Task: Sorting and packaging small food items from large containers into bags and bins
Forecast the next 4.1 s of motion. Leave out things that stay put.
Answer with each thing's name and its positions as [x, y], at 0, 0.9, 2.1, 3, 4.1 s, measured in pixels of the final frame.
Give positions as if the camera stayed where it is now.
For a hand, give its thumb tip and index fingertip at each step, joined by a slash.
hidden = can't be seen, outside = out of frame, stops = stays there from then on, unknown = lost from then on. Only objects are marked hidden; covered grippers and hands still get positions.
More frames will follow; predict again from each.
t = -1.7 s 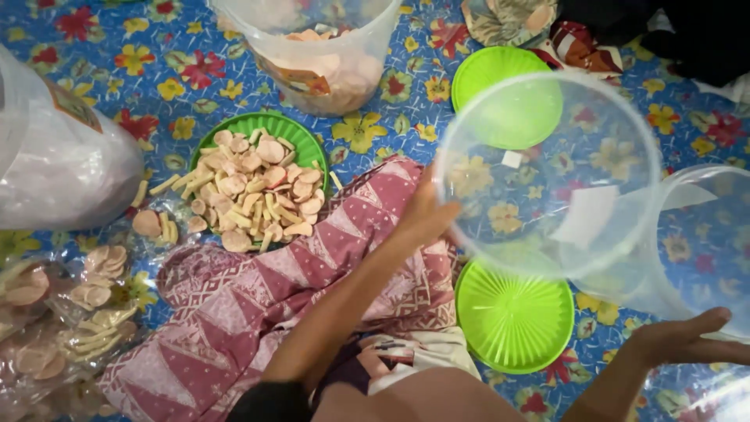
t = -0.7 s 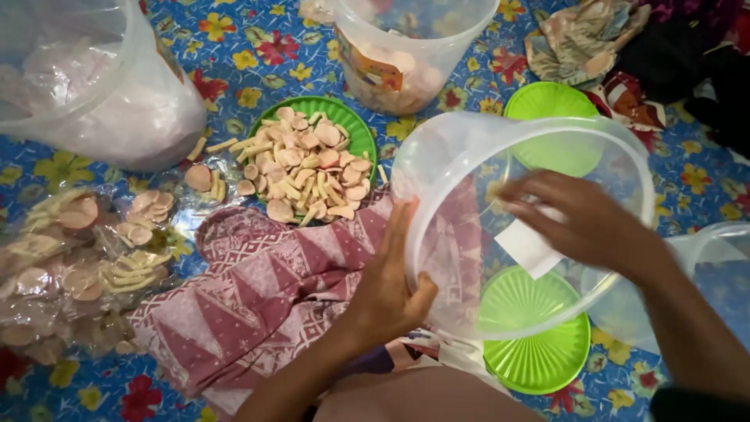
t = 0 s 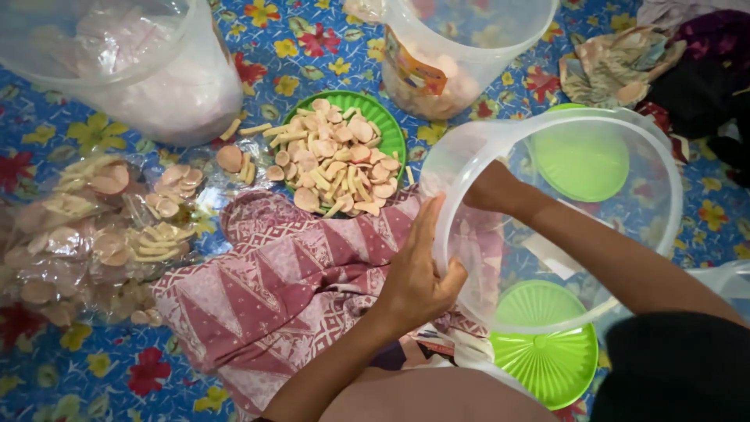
clear plastic tub with white label: [545, 217] [527, 192] [621, 136] [591, 136] [470, 85]
large clear tub with orange label: [459, 53] [459, 53] [459, 53] [473, 15] outside
left hand: [455, 266]/[442, 198] [445, 258]/[414, 198] [485, 186]/[494, 141] [450, 58]/[420, 53] [397, 28]/outside
right hand: [442, 208]/[441, 195] [479, 206]/[469, 196] unknown

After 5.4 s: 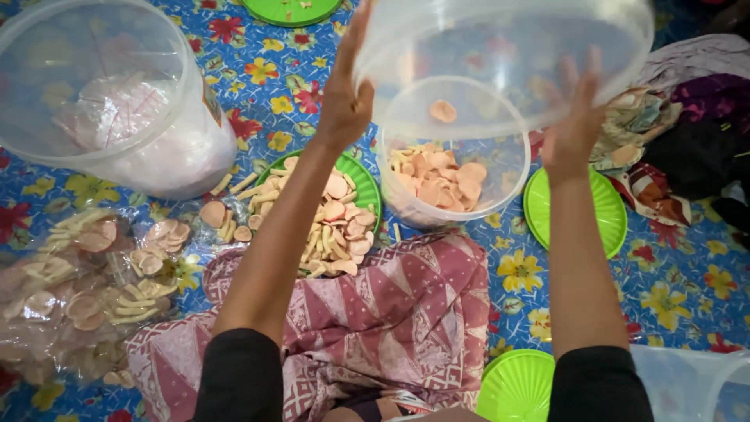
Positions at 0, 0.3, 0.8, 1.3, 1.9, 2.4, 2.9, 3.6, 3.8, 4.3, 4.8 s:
large clear tub with orange label: [498, 59] [468, 71] [209, 297] [251, 394] outside outside outside outside outside [280, 360] [330, 317]
handful of pink and yellow crackers: hidden hidden [205, 249] [289, 359] [352, 299] [332, 320] [361, 336] [380, 331] [391, 333] [389, 338] [397, 234]
left hand: [361, 83]/[357, 18] [323, 61]/outside [67, 346]/[59, 266] [172, 379]/[152, 367] [376, 287]/[382, 273] [313, 277]/[326, 276] [367, 329]/[384, 313] [389, 352]/[375, 327] [398, 350]/[386, 332] [393, 365]/[396, 335] [389, 279]/[404, 251]
right hand: [592, 75]/[594, 53] [594, 52]/[610, 19] [419, 242]/[381, 128] [366, 366]/[359, 267] [388, 405]/[374, 306] [391, 409]/[376, 304] [384, 406]/[367, 299] outside/[333, 323] outside/[338, 315] [397, 328]/[380, 238] [439, 284]/[430, 222]

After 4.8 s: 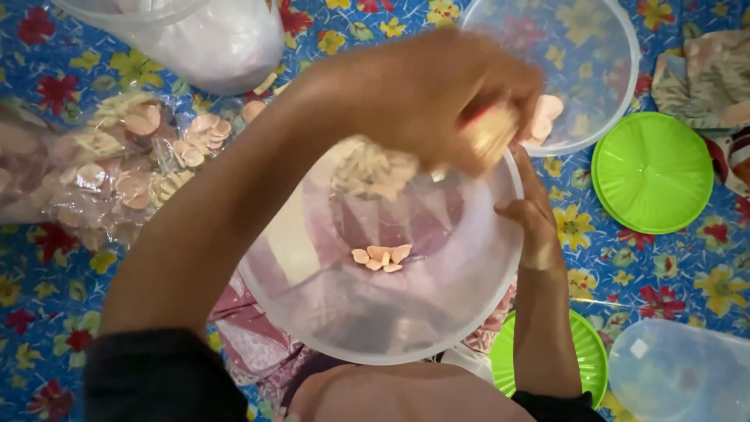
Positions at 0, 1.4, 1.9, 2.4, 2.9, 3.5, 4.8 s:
large clear tub with orange label: [384, 223] [471, 209] [458, 205] [425, 203] [339, 253] [323, 283] [316, 278]
handful of pink and yellow crackers: [490, 131] [242, 142] [254, 155] [179, 172] hidden hidden hidden
left hand: [472, 182]/[496, 152] [239, 144]/[238, 133] [244, 157]/[246, 143] [175, 130]/[179, 118] [404, 234]/[412, 232] [403, 269]/[409, 256] [406, 269]/[407, 263]
right hand: [506, 209]/[505, 141] [595, 233]/[590, 176] [555, 219]/[556, 162] [534, 228]/[530, 172] [448, 282]/[447, 204] [434, 309]/[427, 225] [425, 295]/[422, 215]

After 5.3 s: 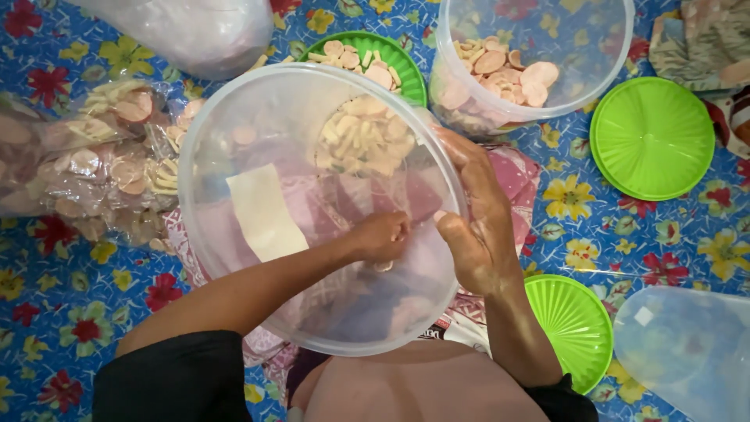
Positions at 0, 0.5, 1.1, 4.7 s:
large clear tub with orange label: [328, 202] [332, 195] [382, 188] hidden
left hand: [414, 243]/[408, 237] [380, 256]/[390, 253] [376, 252]/[394, 236] outside
right hand: [441, 213]/[434, 140] [448, 191]/[440, 122] [473, 185]/[473, 106] [461, 242]/[505, 173]

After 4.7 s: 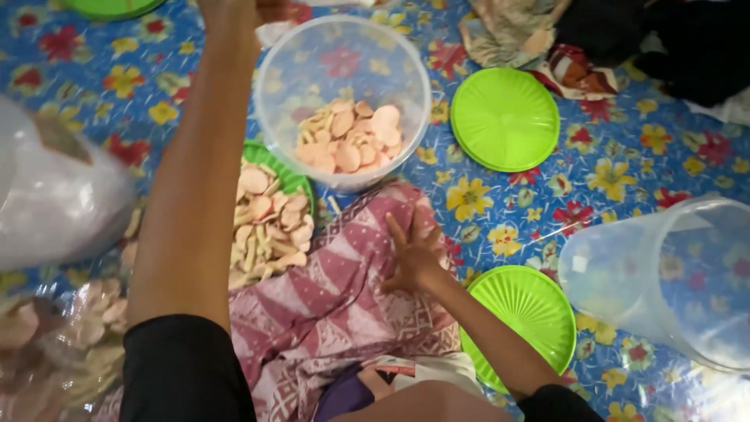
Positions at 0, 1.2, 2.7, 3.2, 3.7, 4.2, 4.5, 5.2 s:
left hand: outside [288, 10]/[283, 10] [229, 277]/[185, 257] [225, 266]/[196, 253] [213, 299]/[212, 301] [215, 313]/[204, 318] [130, 318]/[107, 320] [129, 298]/[109, 293]
right hand: [383, 295]/[390, 216] [376, 293]/[392, 213] [269, 265]/[264, 234] [281, 235]/[284, 204] [287, 286]/[283, 278] [290, 309]/[290, 291] [291, 306]/[290, 287] [287, 303]/[286, 287]

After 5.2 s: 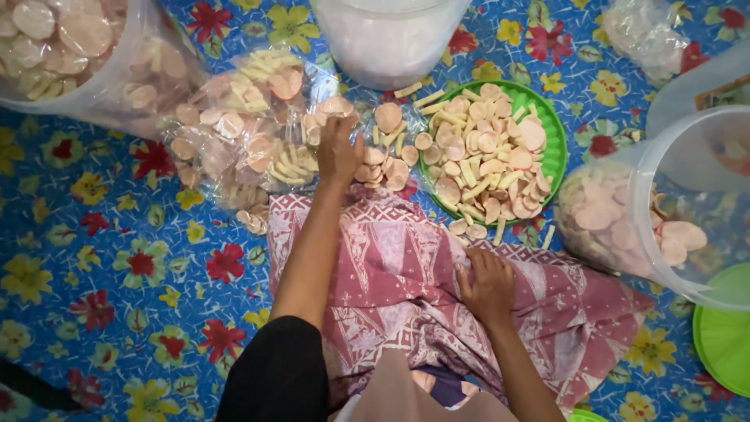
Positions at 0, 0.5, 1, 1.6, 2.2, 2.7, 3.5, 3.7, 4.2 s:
small clear plastic bag: [384, 127] [388, 119] [394, 123] [396, 129] [392, 129] [394, 129] [404, 121] [450, 213] [465, 241]
left hand: [363, 138]/[361, 122] [404, 143]/[400, 132] [402, 140]/[393, 106] [391, 130]/[396, 117] [375, 139]/[376, 131] [369, 127]/[367, 113] [401, 121]/[395, 127] [444, 203]/[436, 205] [460, 228]/[449, 226]
right hand: [457, 266]/[465, 253] [459, 265]/[467, 252] [458, 265]/[467, 254] [460, 264]/[467, 251] [460, 264]/[468, 252] [461, 263]/[468, 252] [461, 263]/[469, 251] [465, 263]/[477, 249] [485, 250]/[486, 247]

